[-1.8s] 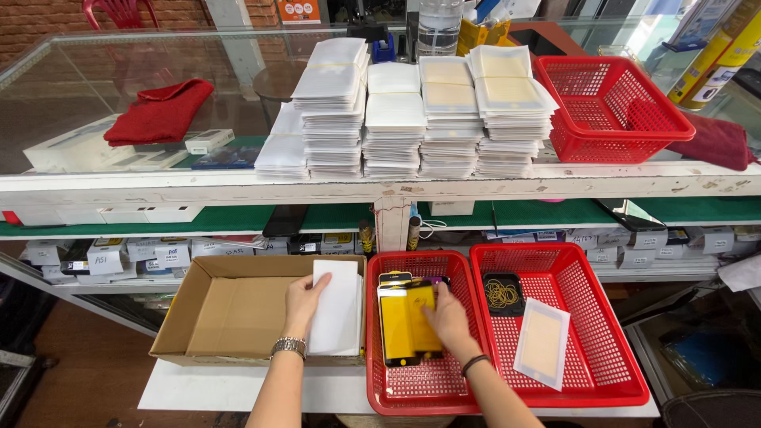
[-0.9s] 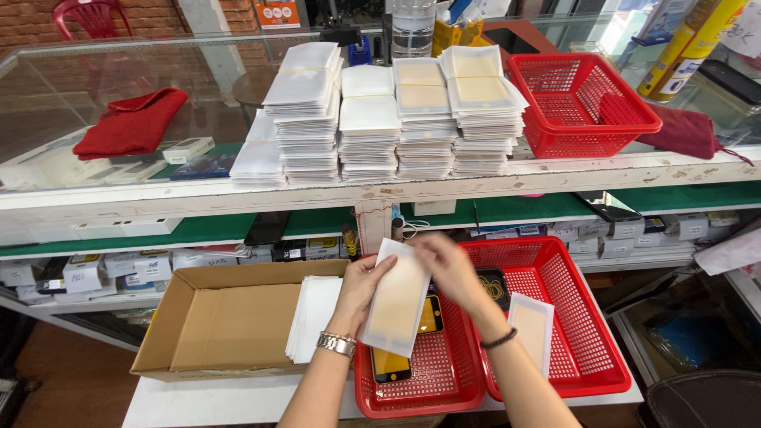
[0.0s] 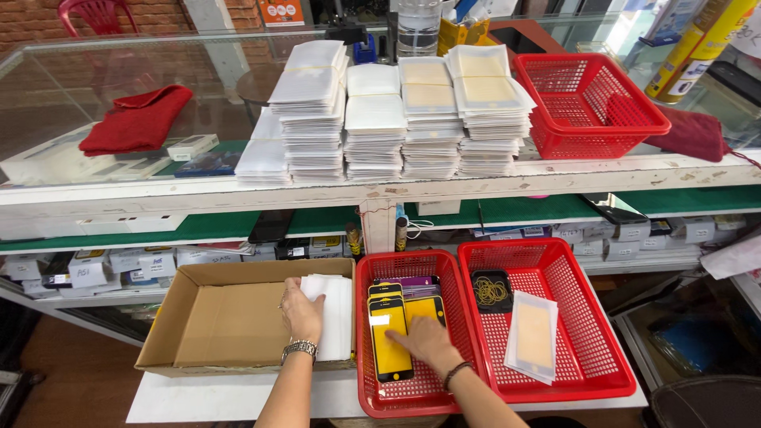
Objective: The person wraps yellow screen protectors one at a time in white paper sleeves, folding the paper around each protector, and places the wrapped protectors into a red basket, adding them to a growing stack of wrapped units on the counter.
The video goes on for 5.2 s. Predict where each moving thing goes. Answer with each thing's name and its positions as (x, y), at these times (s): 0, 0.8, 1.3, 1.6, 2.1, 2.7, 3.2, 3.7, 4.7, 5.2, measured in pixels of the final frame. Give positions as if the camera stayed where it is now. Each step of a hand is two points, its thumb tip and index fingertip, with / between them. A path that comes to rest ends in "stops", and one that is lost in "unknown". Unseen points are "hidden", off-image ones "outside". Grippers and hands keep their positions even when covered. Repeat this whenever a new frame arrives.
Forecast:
yellow screen protector: (390, 340) (426, 217) (419, 226) (424, 226) (415, 253) (534, 295) (541, 338) stops
white paper sleeve: (331, 314) (383, 296) (386, 297) (385, 302) (393, 305) (534, 295) (541, 338) stops
yellow screen protector: hidden (395, 348) (395, 348) (395, 348) (395, 348) (395, 348) (395, 348) (407, 323) (433, 251) (409, 317)
white paper sleeve: hidden (316, 312) (316, 312) (316, 312) (316, 312) (316, 312) (331, 309) (321, 286) (396, 301) (407, 312)
yellow screen protector: hidden hidden hidden hidden hidden hidden hidden (394, 328) (420, 374) (420, 374)
left hand: (323, 295)/(299, 281) (394, 288)/(393, 279) (395, 285)/(395, 278) (390, 281)/(395, 281) (401, 279)/(404, 278) (352, 265)/(327, 253) (324, 297)/(300, 275) (327, 264)/(325, 266) (393, 271)/(400, 272) (396, 257)/(405, 259)
right hand: (387, 330)/(419, 328) (434, 233)/(441, 212) (429, 241)/(436, 216) (434, 238)/(432, 219) (433, 240)/(436, 216) (549, 276)/(553, 257) (404, 312)/(428, 310) (412, 310)/(412, 301) (443, 244)/(446, 223) (413, 296)/(408, 249)

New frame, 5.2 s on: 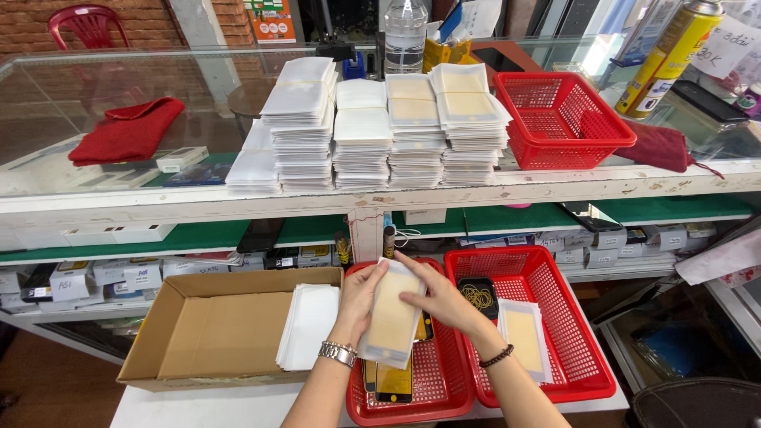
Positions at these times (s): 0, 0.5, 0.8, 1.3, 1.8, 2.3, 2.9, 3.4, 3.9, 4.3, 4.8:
yellow screen protector: (392, 314) (414, 315) (474, 283) (524, 336) (524, 336) (524, 336) (524, 336) hidden hidden hidden hidden
white paper sleeve: (392, 313) (413, 314) (473, 282) (524, 336) (524, 336) (524, 336) (524, 336) hidden hidden hidden hidden
yellow screen protector: (395, 379) (395, 379) (395, 379) (395, 379) (400, 314) (395, 231) (399, 294) (516, 334) stops
white paper sleeve: (308, 326) (308, 326) (308, 326) (308, 326) (310, 298) (360, 296) (400, 293) (516, 335) stops
yellow screen protector: hidden hidden hidden (377, 347) (377, 347) (377, 347) (377, 347) (377, 347) (377, 347) (439, 238) (438, 233)
white paper sleeve: hidden hidden hidden hidden hidden (310, 317) (310, 317) (310, 317) (313, 288) (364, 297) (390, 313)
left hand: (383, 262)/(392, 265) (401, 259)/(411, 264) (381, 256)/(379, 250) (320, 304)/(294, 291) (308, 277)/(307, 279) (364, 278)/(367, 275) (384, 259)/(386, 259) (319, 309)/(300, 303) (319, 285)/(320, 278) (370, 280)/(363, 278) (391, 288)/(397, 287)
right hand: (398, 299)/(394, 254) (421, 294)/(416, 263) (488, 275)/(502, 246) (465, 286)/(469, 287) (405, 305)/(413, 295) (422, 233)/(427, 211) (421, 279)/(434, 243) (508, 287)/(507, 279) (375, 340)/(404, 335) (450, 241)/(454, 225) (449, 236)/(450, 218)

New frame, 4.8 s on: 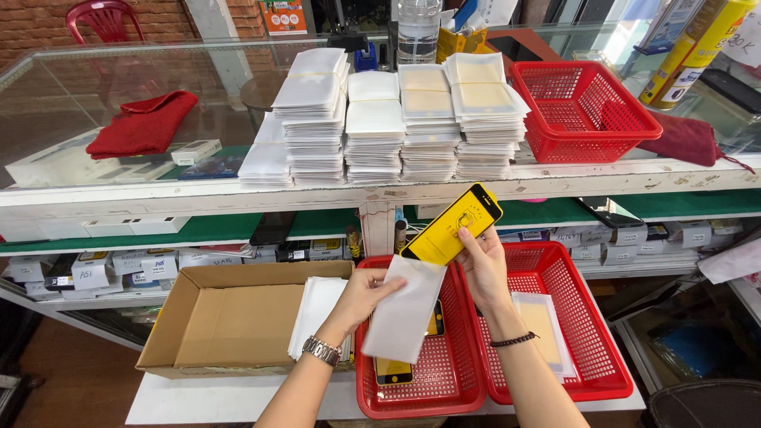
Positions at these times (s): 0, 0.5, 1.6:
yellow screen protector: (453, 228) (404, 306) (532, 337)
white paper sleeve: (403, 309) (404, 302) (532, 337)
left hand: (404, 283)/(409, 282) (404, 266)/(410, 267) (306, 282)/(301, 288)
right hand: (463, 231)/(464, 213) (431, 251)/(426, 241) (385, 334)/(414, 331)

